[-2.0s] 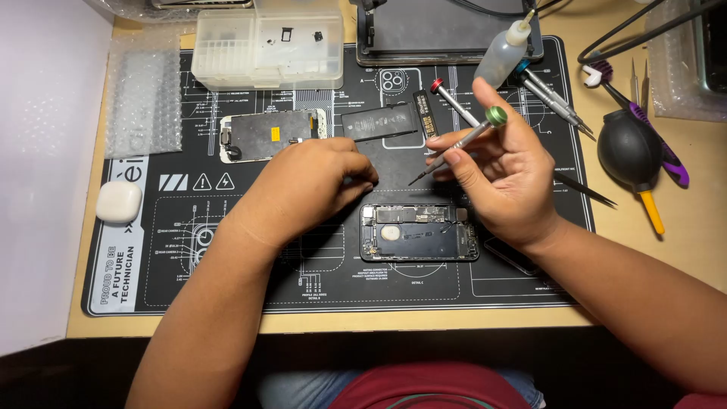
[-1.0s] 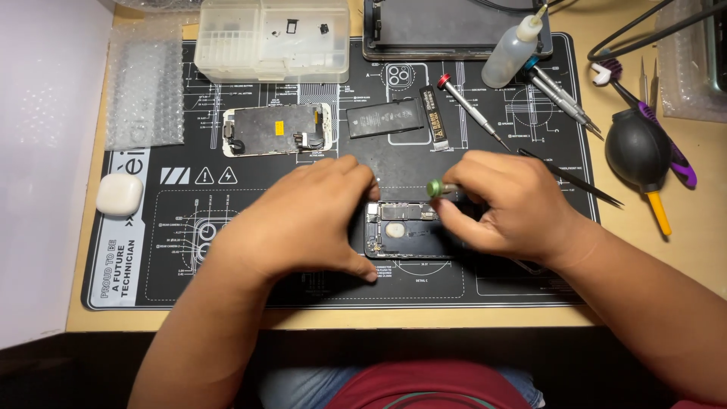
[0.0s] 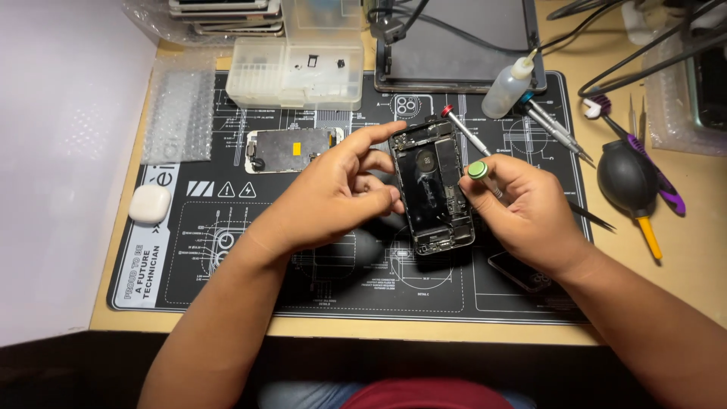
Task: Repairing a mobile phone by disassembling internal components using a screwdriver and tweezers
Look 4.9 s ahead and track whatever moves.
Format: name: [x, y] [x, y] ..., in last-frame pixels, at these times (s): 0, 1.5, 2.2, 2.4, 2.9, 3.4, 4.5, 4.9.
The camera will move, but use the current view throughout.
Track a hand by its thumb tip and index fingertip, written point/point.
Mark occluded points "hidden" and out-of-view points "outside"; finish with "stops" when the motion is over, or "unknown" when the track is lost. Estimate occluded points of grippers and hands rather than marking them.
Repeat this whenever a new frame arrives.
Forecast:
opened black phone chassis: [432, 187] [419, 204] [429, 210] [431, 211] [432, 211] [431, 210] [436, 215] [434, 217]
green-capped precision screwdriver: [495, 189] [485, 211] [480, 202] [482, 200] [483, 199] [482, 199] stops
left hand: [394, 194]/[406, 126] [398, 165]/[406, 160] [408, 176]/[414, 171] [410, 180]/[415, 172] [408, 178]/[414, 173] [407, 178]/[413, 172] [275, 113]/[274, 112] [281, 55]/[283, 57]
right hand: [463, 184]/[468, 192] [456, 200]/[451, 208] [444, 195]/[445, 193] [450, 194]/[448, 193] [452, 195]/[449, 194] [454, 191]/[447, 189] [462, 190]/[447, 187] [457, 191]/[464, 213]

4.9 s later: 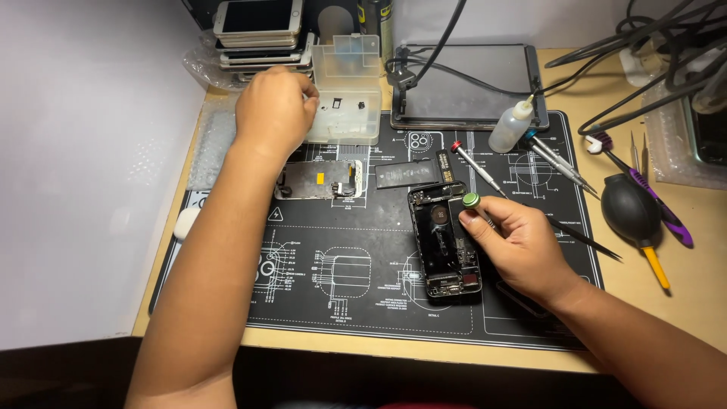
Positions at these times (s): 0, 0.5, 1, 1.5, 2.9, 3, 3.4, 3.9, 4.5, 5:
left hand: [310, 99]/[311, 100] [310, 103]/[316, 105] [317, 102]/[314, 104] [317, 96]/[315, 98] [300, 76]/[305, 81] [315, 85]/[319, 93] [372, 167]/[376, 162] [386, 178]/[388, 179] [385, 181]/[384, 172] [392, 184]/[394, 167]
right hand: [464, 216]/[470, 237] [465, 217]/[476, 237] [466, 214]/[470, 232] [468, 213]/[474, 233] [467, 214]/[475, 233] [466, 214]/[472, 232] [480, 213]/[467, 207] stops

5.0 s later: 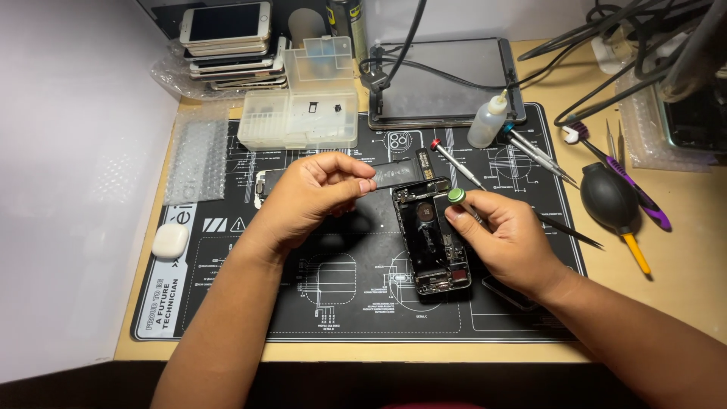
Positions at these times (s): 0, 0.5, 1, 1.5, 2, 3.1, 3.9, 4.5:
left hand: [370, 190]/[372, 173] [381, 198]/[385, 186] [384, 192]/[393, 181] [383, 183]/[383, 179] [390, 183]/[390, 179] [401, 189]/[403, 178] [406, 186]/[402, 174] [398, 194]/[397, 185]
right hand: [460, 215]/[446, 211] [446, 216]/[430, 213] [450, 216]/[436, 214] [453, 216]/[438, 213] [456, 218]/[442, 217] [450, 215]/[437, 211] [449, 218]/[436, 205] [443, 225]/[433, 217]

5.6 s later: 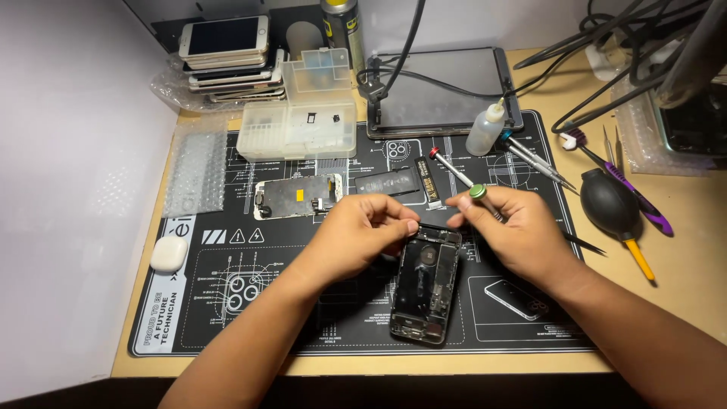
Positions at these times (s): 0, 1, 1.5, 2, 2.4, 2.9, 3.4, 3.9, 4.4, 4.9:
green-capped precision screwdriver: [495, 211] [479, 218] [472, 221] [470, 222] [472, 214] [495, 195] [496, 184] [491, 184] stops
red-capped precision screwdriver: [460, 175] [460, 175] [460, 175] [460, 175] [460, 175] [460, 175] [460, 175] [460, 175] [459, 176] [476, 163]
left hand: [415, 226]/[415, 219] [387, 198]/[396, 195] [397, 303]/[395, 266] [396, 314]/[399, 279] [386, 260]/[392, 246] [350, 206]/[346, 205] [358, 229]/[358, 223] [350, 238]/[354, 231] stops
right hand: [459, 198]/[448, 203] [460, 220]/[453, 223] [459, 222]/[454, 222] [457, 223]/[451, 220] [459, 215]/[450, 211] [484, 193]/[483, 179] [488, 183]/[488, 170] [477, 174]/[476, 163] [461, 176]/[465, 171] [480, 170]/[485, 161]

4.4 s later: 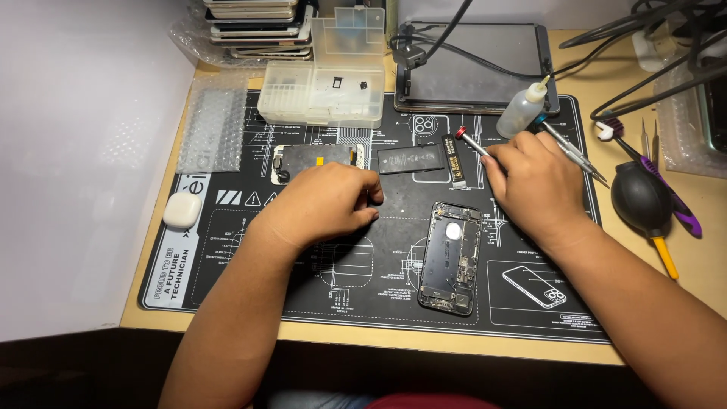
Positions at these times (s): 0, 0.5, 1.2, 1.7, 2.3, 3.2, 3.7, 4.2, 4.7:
green-capped precision screwdriver: [519, 166] [517, 165] hidden hidden hidden [540, 154] [539, 160] [486, 180] [443, 177]
red-capped precision screwdriver: [486, 157] [509, 143] [472, 152] [437, 173] [478, 153] [510, 156] stops
left hand: [368, 213]/[370, 203] [370, 213]/[374, 204] [374, 219]/[399, 213] [376, 216]/[393, 208] [392, 214]/[390, 208] stops
right hand: [488, 156]/[492, 152] [512, 151]/[518, 142] [460, 169]/[483, 115] [433, 183]/[460, 138] [470, 163]/[504, 108] [531, 164]/[538, 163] [544, 169]/[559, 169] [479, 189]/[494, 169] [441, 185]/[462, 134]

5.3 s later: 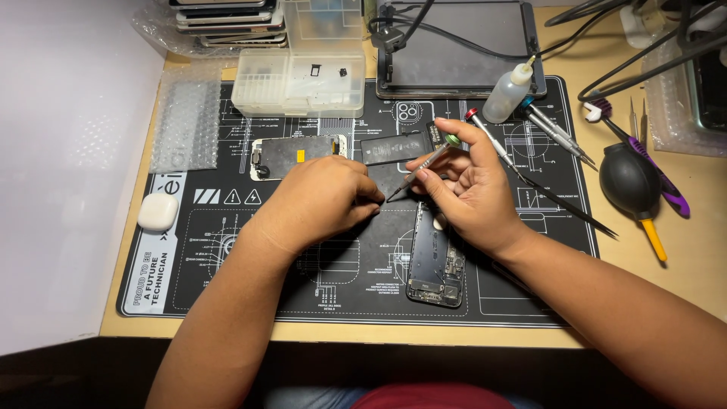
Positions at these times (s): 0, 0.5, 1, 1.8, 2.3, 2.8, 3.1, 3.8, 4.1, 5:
right hand: [420, 177]/[437, 127] [426, 173]/[444, 118] [430, 168]/[450, 114] stops

